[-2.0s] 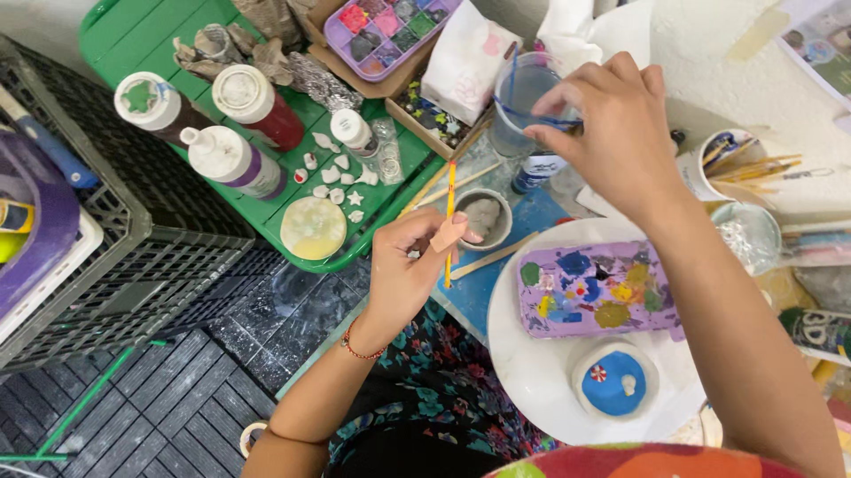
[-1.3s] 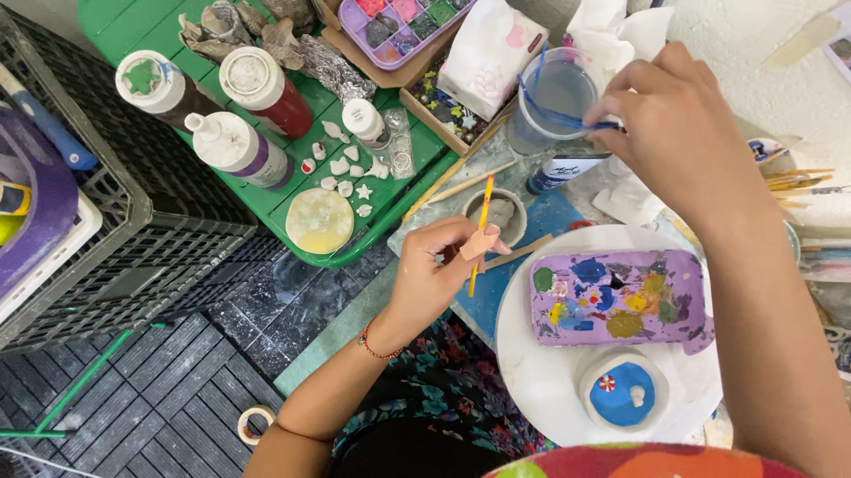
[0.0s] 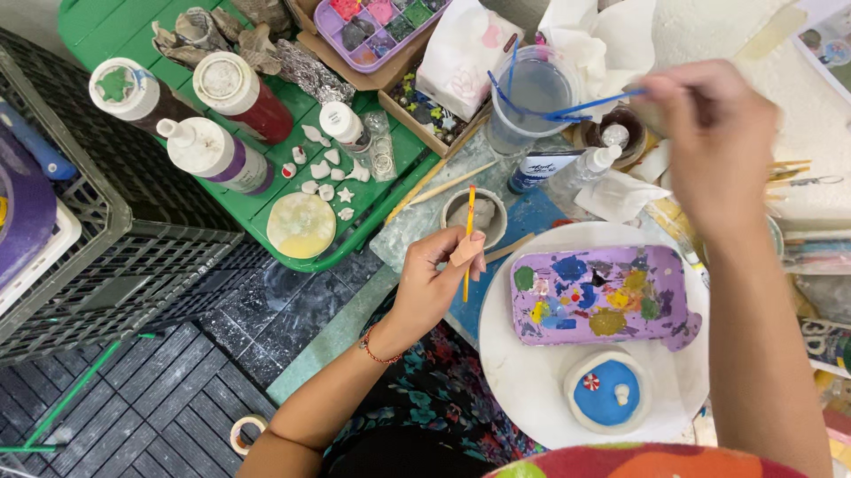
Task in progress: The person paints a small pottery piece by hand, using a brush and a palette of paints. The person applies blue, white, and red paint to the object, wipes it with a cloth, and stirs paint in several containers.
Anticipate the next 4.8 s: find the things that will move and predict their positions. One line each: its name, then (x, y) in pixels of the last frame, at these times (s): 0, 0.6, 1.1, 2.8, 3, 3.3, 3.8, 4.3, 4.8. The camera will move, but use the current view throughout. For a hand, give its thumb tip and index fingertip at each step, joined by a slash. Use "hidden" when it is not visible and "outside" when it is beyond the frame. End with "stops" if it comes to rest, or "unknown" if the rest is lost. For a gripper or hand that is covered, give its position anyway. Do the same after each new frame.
yellow paintbrush: (469, 236) (465, 240) (473, 239) (473, 244) (476, 245) (479, 247) (491, 246) (513, 253) (516, 252)
blue paintbrush with silver ferrule: (512, 73) (512, 73) (512, 73) (528, 68) (555, 53) (597, 30) (758, 105) (724, 168) (707, 176)
thin blue paintbrush: (596, 102) hidden hidden (554, 73) stops
left hand: (479, 240)/(478, 266) (474, 241)/(471, 269) (483, 241)/(479, 270) (483, 247)/(479, 272) (484, 248)/(482, 273) (487, 249)/(485, 276) (500, 250)/(495, 277) (525, 258)/(511, 283) (528, 258)/(514, 283)
right hand: (662, 85)/(659, 85) (519, 64)/(523, 57) (592, 139)/(588, 122) (568, 39)/(571, 30) unknown

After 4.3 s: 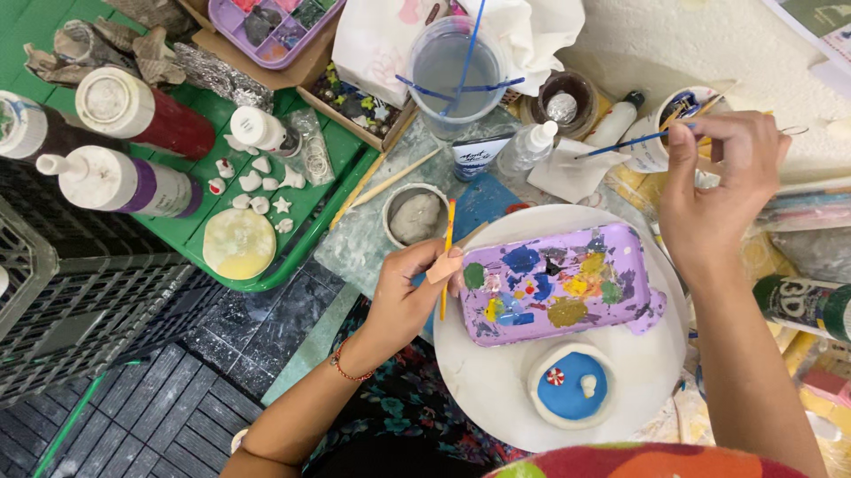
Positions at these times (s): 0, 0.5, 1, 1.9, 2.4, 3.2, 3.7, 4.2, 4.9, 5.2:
yellow paintbrush: (448, 252) (451, 251) (451, 252) (464, 255) (463, 252) (471, 257) (480, 254) (598, 169) (647, 101) (649, 99)
blue paintbrush with silver ferrule: (645, 138) (626, 150) (635, 161) (637, 180) (636, 174) (662, 178) (708, 203) (745, 212) (752, 298) (754, 306)
white tissue: (574, 169) (574, 169) (574, 169) (574, 169) (574, 169) (574, 169) (574, 169) (574, 169) (599, 165) (595, 168)
left hand: (458, 257)/(452, 283) (462, 257)/(455, 283) (463, 258)/(455, 284) (475, 262)/(466, 285) (475, 260)/(465, 286) (480, 267)/(473, 292) (483, 272)/(477, 283) (567, 226)/(554, 196) (589, 141)/(606, 120) (587, 139)/(606, 118)
right hand: (680, 152)/(687, 153) (671, 169)/(673, 164) (672, 175)/(682, 176) (689, 207)/(693, 208) (692, 203)/(699, 203) (726, 196)/(733, 191) (797, 232)/(769, 240) (829, 273)/(788, 269) (823, 358)/(813, 356) (824, 366)/(811, 366)

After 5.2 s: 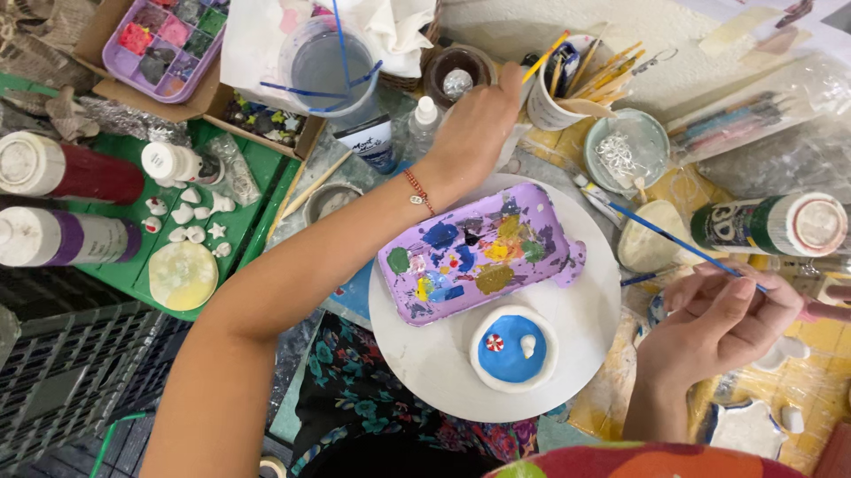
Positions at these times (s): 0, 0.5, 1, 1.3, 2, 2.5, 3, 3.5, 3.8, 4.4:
yellow paintbrush: (539, 64) (512, 37) (524, 204) (510, 208) (473, 176) (486, 180) (469, 188) (460, 187) (483, 201) (452, 194)
blue paintbrush with silver ferrule: (675, 242) (679, 262) (603, 235) (552, 233) (564, 260) (602, 295) (644, 251) (630, 241) (596, 221) (562, 194)
white tissue: (512, 141) (549, 126) (659, 261) (616, 287) (587, 274) (589, 237) (561, 238) (567, 256) (559, 243) (550, 247)
left hand: (494, 115)/(504, 91) (537, 148)/(504, 117) (588, 309)/(531, 249) (581, 302)/(547, 255) (544, 276)/(480, 239) (543, 258)/(516, 234) (531, 267)/(479, 243) (532, 246)/(481, 236) (549, 257)/(516, 238) (515, 252)/(553, 193)
right hand: (751, 287)/(744, 290) (767, 321)/(750, 318) (693, 319)/(664, 321) (625, 316)/(633, 314) (616, 369)/(642, 363) (659, 368)/(667, 364) (713, 351)/(687, 348) (680, 326)/(660, 329) (647, 325)/(638, 314) (581, 293)/(600, 293)

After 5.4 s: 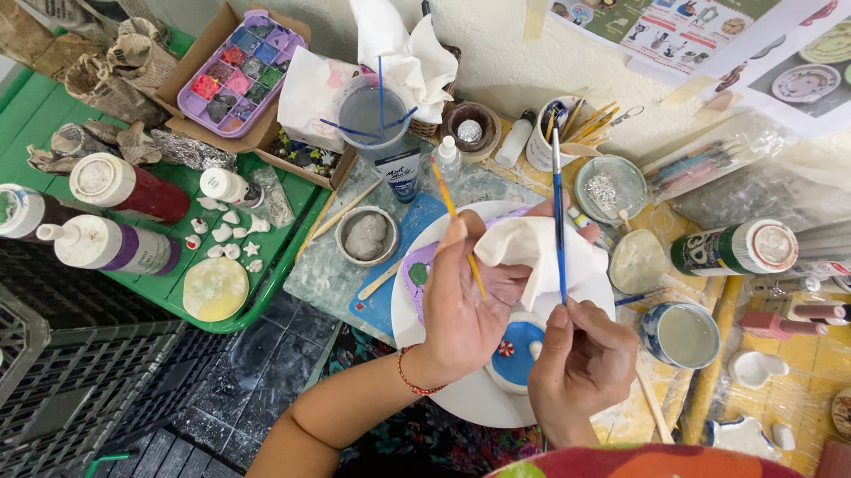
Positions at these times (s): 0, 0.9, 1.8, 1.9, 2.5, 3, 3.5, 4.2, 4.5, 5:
yellow paintbrush: (459, 228) (495, 204) (495, 173) (488, 163) (412, 122) (473, 192) (474, 204) (483, 197) (498, 196) (510, 177)
blue paintbrush with silver ferrule: (560, 226) (573, 233) (570, 244) (564, 250) (541, 289) (611, 279) (580, 230) (554, 233) (573, 253) (583, 293)
white tissue: (539, 255) (579, 291) (590, 268) (585, 257) (514, 160) (537, 254) (563, 254) (555, 267) (578, 281) (587, 266)
left hand: (475, 225)/(543, 211) (552, 283)/(495, 254) (544, 273)/(498, 229) (537, 261)/(492, 222) (483, 184)/(440, 178) (510, 242)/(485, 243) (513, 259)/(483, 255) (540, 272)/(488, 246) (562, 293)/(495, 251) (569, 275)/(508, 242)
right hand: (559, 314)/(581, 311) (550, 325)/(537, 329) (555, 322)/(567, 335) (550, 327)/(562, 340) (544, 347)/(549, 354) (578, 353)/(558, 371) (565, 307)/(555, 330) (546, 320)/(543, 330) (566, 353)/(560, 371) (577, 371)/(567, 383)

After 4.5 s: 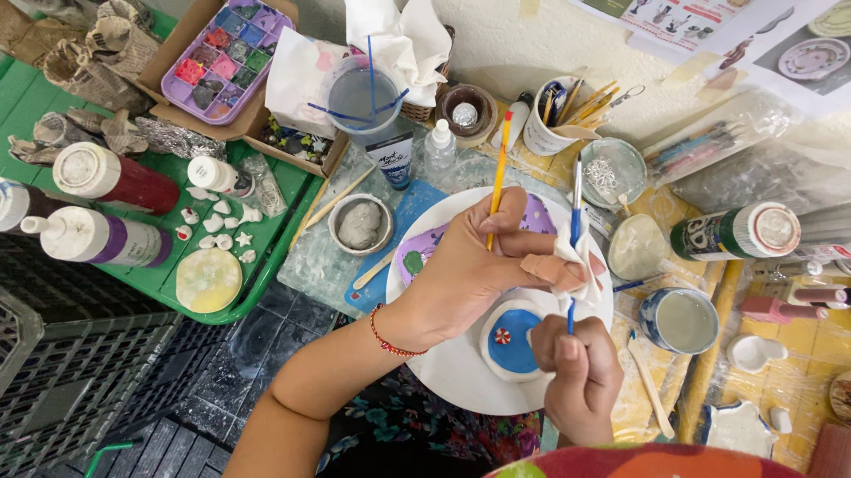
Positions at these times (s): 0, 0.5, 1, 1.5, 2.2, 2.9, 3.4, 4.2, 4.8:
yellow paintbrush: (499, 179) (510, 159) (424, 78) (509, 117) (511, 158) (491, 355) (504, 364) stops
blue paintbrush with silver ferrule: (574, 239) (584, 279) (577, 293) (641, 307) (615, 324) (659, 355) (640, 380) (630, 440) (627, 433)
white tissue: (580, 266) (590, 249) (516, 125) (495, 153) (477, 175) (458, 199) stops
left hand: (564, 278)/(495, 236) (571, 259)/(508, 227) (497, 141)/(456, 138) (493, 165)/(480, 135) (474, 173)/(481, 156) (476, 368)/(473, 367) (479, 374)/(479, 388) (484, 382)/(484, 380) (486, 384)/(486, 382)
right hand: (568, 340)/(561, 358) (578, 358)/(568, 370) (587, 367)/(577, 388) (628, 372)/(614, 389) (669, 368)/(664, 361) (691, 384)/(677, 368) (662, 397)/(647, 388) (653, 458)/(647, 422) (644, 449)/(648, 420)

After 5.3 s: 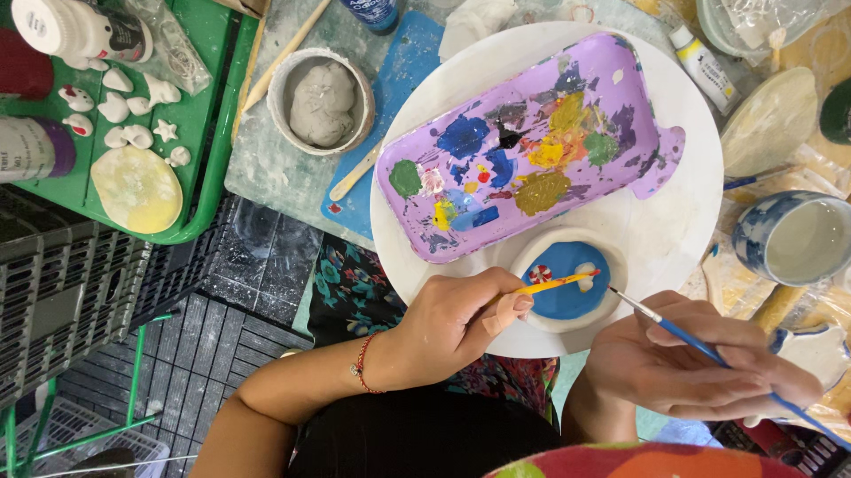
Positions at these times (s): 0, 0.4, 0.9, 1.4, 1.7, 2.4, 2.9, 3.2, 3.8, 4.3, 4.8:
yellow paintbrush: (551, 284) (552, 284) (548, 288) (525, 306) (543, 297) (522, 291) (503, 264) (523, 225) (697, 55) (632, 129) (679, 122)
blue paintbrush with silver ferrule: (725, 361) (720, 356) (730, 348) (696, 374) (696, 371) (696, 359) (770, 323) outside outside outside outside
small white and blue pottery dish: (568, 278) (568, 278) (568, 278) (561, 282) (564, 280) (576, 290) (636, 274) (730, 244) outside (818, 208) (741, 218)
left hand: (523, 307)/(521, 299) (525, 307)/(524, 299) (521, 308)/(508, 304) (542, 355)/(486, 310) (532, 344)/(497, 305) (558, 349)/(516, 296) (602, 336)/(545, 276) (641, 260)/(575, 245) (755, 109)/(732, 116) (721, 218)/(687, 181) (688, 220)/(662, 173)
right hand: (704, 324)/(753, 380) (733, 354)/(770, 351) (704, 327)/(776, 354) (695, 361)/(731, 337) (682, 346)/(690, 341) (734, 368)/(697, 352) (821, 339)/(756, 329) outside outside outside outside/(844, 214)

